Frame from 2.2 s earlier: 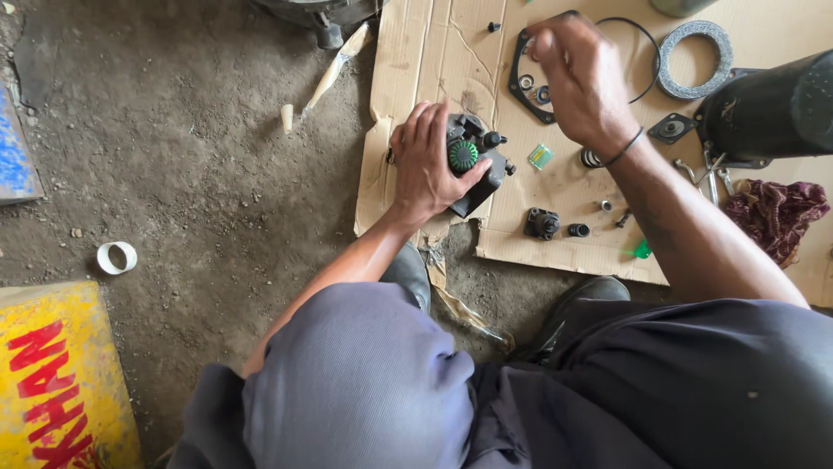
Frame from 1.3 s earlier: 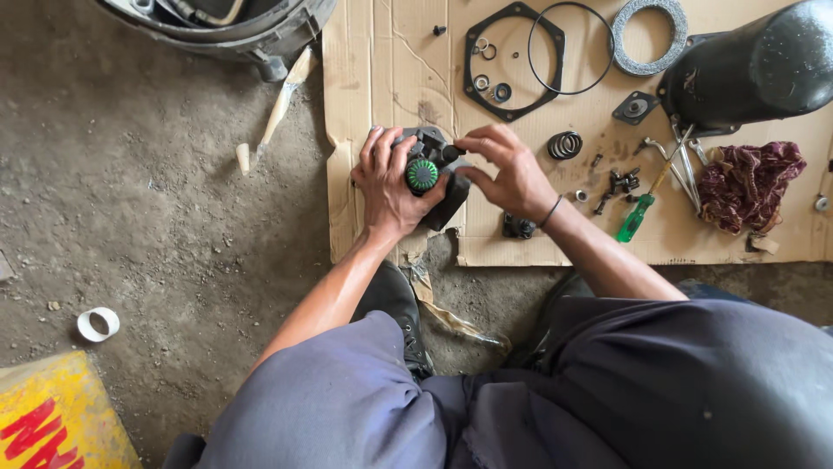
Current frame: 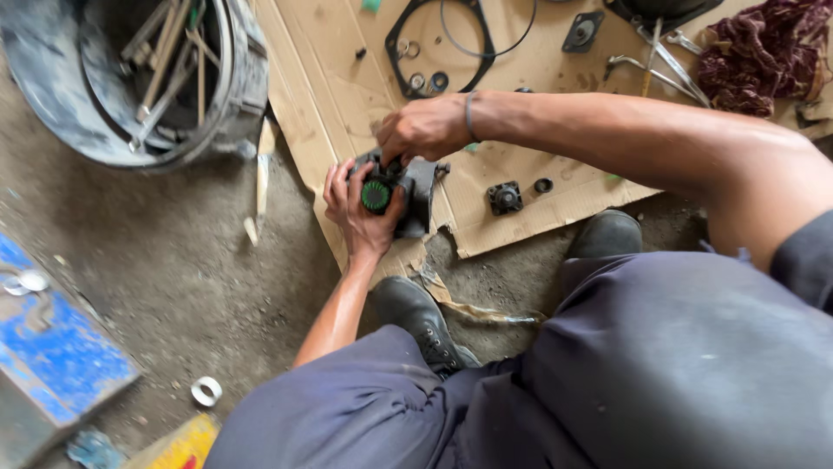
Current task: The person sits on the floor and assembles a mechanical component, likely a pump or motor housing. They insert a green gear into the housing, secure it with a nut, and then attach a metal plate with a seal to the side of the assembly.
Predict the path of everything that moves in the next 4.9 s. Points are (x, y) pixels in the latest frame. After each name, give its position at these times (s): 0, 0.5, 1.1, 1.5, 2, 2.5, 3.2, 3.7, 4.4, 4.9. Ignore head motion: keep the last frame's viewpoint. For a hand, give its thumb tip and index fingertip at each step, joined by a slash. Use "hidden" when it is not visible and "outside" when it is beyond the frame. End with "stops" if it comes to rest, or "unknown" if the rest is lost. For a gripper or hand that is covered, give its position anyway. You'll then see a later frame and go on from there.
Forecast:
metal pump housing with green knob: (394, 193) (399, 187) (396, 191) (400, 191) (392, 188) (394, 189) (391, 193) (377, 202) stops
left hand: (402, 192)/(369, 169) (394, 162)/(379, 146) (394, 163)/(373, 165) (392, 152)/(373, 163) (388, 160)/(367, 150) (387, 166)/(384, 151) (384, 171)/(382, 154) (343, 198)/(317, 171) (351, 199)/(324, 171) (356, 202)/(333, 173)
right hand: (407, 165)/(388, 168) (444, 148)/(435, 136) (446, 167)/(442, 159) (445, 170)/(442, 160) (452, 168)/(450, 158) (449, 170)/(447, 160) (439, 170)/(436, 160) (308, 73)/(305, 61) (346, 94)/(346, 90) (347, 85)/(358, 91)

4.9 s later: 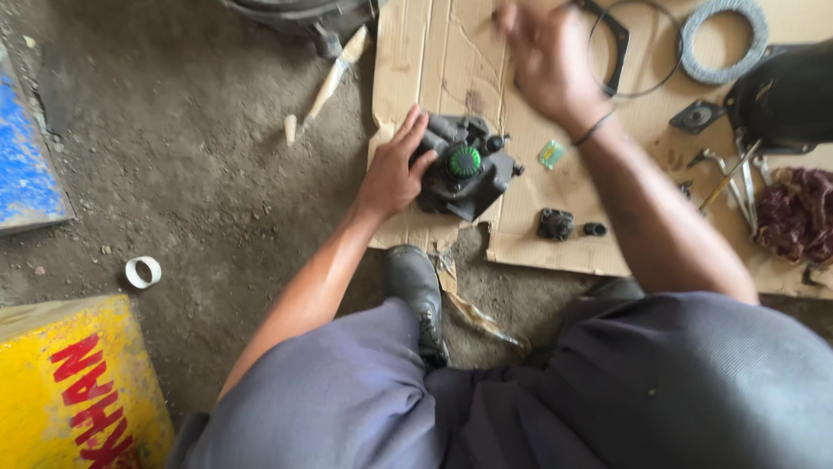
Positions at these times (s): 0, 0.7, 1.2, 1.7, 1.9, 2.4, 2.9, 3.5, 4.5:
metal pump housing with green knob: (463, 165) (463, 165) (463, 165) (463, 165) (463, 165) (459, 170) (464, 169) (478, 137) (478, 149)
left hand: (431, 157)/(423, 114) (428, 160)/(418, 114) (421, 163)/(414, 118) (404, 150)/(389, 128) (408, 145)/(390, 112) (418, 132)/(401, 109) (424, 125)/(422, 123) (437, 184)/(430, 170) (309, 296)/(351, 272)
right hand: (509, 33)/(509, 46) (523, 82)/(513, 83) (462, 82)/(466, 64) (506, 210)/(506, 204) (500, 213)/(504, 206) (489, 200)/(492, 205) (503, 182)/(502, 193) (537, 132)/(541, 116) (656, 318)/(641, 283)

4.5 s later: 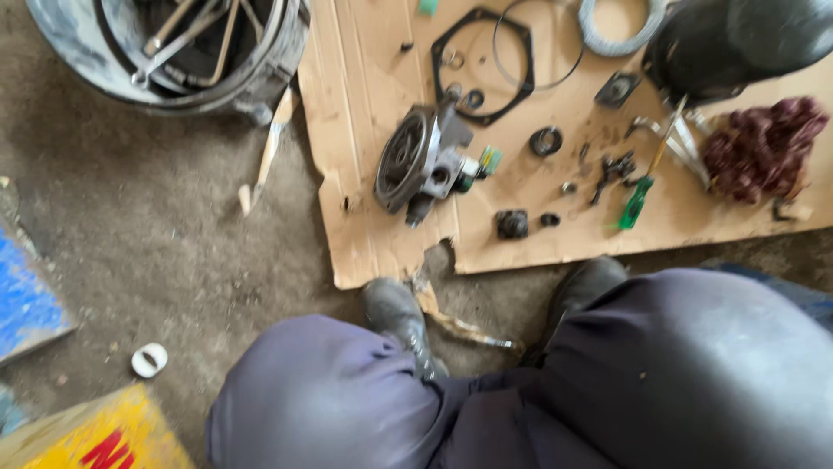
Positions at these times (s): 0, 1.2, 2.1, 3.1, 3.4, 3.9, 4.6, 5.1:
small green and yellow sachet: (489, 159) (489, 159) (489, 159) (672, 235) (697, 215) (629, 209) (595, 195) (601, 198)
square diaphragm plate with brass stem: (617, 89) (617, 89) (617, 89) (611, 82) (595, 139) (575, 175) (542, 158) (549, 156)
left hand: (304, 330)/(338, 301) (255, 322)/(309, 333) (263, 367)/(282, 328) (622, 78)/(618, 73) (593, 138)/(604, 136) (569, 188)/(579, 162) (535, 171)/(545, 146) (542, 165)/(552, 142)
right hand: (616, 272)/(597, 245) (664, 265)/(645, 266) (507, 165)/(506, 135) (666, 241)/(656, 230) (686, 226)/(678, 211) (621, 218)/(620, 201) (592, 207)/(607, 169) (601, 209)/(611, 179)

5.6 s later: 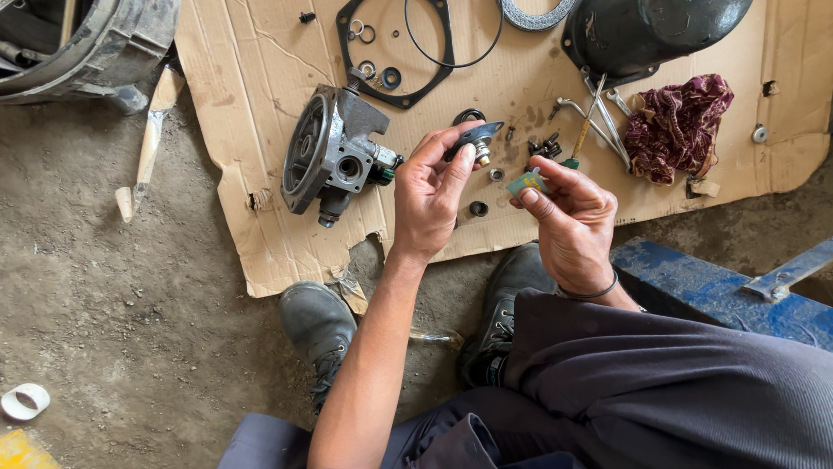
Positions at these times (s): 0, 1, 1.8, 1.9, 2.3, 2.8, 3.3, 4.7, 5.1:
small green and yellow sachet: (526, 184) (524, 179) (541, 125) (544, 120) (534, 119) (547, 82) stops
square diaphragm plate with brass stem: (475, 141) (468, 141) (470, 143) (470, 143) (465, 141) (466, 125) (483, 126) (485, 134) (494, 142)
left hand: (470, 151)/(479, 125) (465, 150)/(473, 125) (466, 152)/(475, 128) (465, 152)/(474, 128) (460, 149)/(469, 128) (460, 145)/(461, 115) (478, 145)/(478, 115) (485, 154)/(481, 128) (490, 156)/(489, 141)
right hand: (526, 194)/(534, 162) (529, 188)/(534, 158) (544, 133)/(554, 105) (548, 128)/(558, 100) (536, 130)/(563, 91) (544, 103)/(564, 68) (490, 184)/(507, 116) (495, 180)/(507, 142) (503, 171)/(516, 135)

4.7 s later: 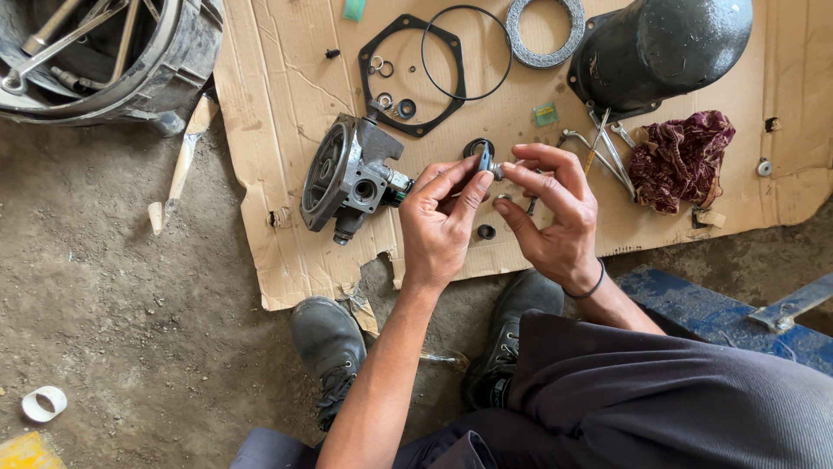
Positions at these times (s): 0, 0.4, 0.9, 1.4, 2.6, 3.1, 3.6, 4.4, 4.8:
square diaphragm plate with brass stem: (487, 162) (495, 170) (509, 177) (510, 186) (503, 187) (483, 177) (485, 178) (477, 173) (490, 185)
left hand: (486, 180)/(483, 156) (491, 181)/(490, 168) (504, 207)/(496, 167) (494, 200)/(498, 176) (488, 193)/(493, 177) (468, 179)/(476, 173) (469, 175)/(477, 178) (462, 174)/(472, 179) (476, 181)/(482, 177)
right hand: (495, 203)/(506, 169) (502, 196)/(514, 163) (517, 195)/(525, 166) (521, 200)/(527, 172) (505, 222)/(516, 172) (509, 224)/(519, 179) (505, 219)/(503, 159) (529, 207)/(511, 173) (520, 217)/(502, 173)

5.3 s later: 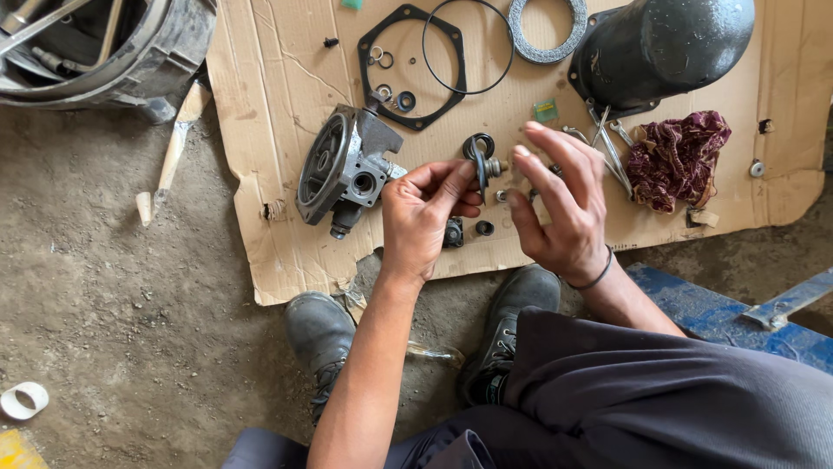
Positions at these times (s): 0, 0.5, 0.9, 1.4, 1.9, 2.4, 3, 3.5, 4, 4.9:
square diaphragm plate with brass stem: (483, 169) (497, 176) (482, 165) (475, 164) (479, 166) (481, 163) (484, 167) (475, 165) (473, 153) (480, 161)
left hand: (467, 169)/(475, 168) (484, 185)/(485, 166) (471, 176)/(474, 162) (459, 174)/(469, 160) (466, 176)/(470, 157) (467, 175)/(472, 160) (467, 178)/(478, 165) (458, 176)/(467, 163) (467, 174)/(462, 156) (472, 184)/(472, 171)
right hand: (519, 189)/(519, 155) (521, 195)/(513, 188) (513, 214)/(507, 164) (521, 200)/(506, 164) (523, 212)/(509, 169) (526, 210)/(516, 171) (526, 201)/(526, 141) (532, 205)/(514, 140) (531, 214)/(499, 138) (510, 222)/(497, 150)

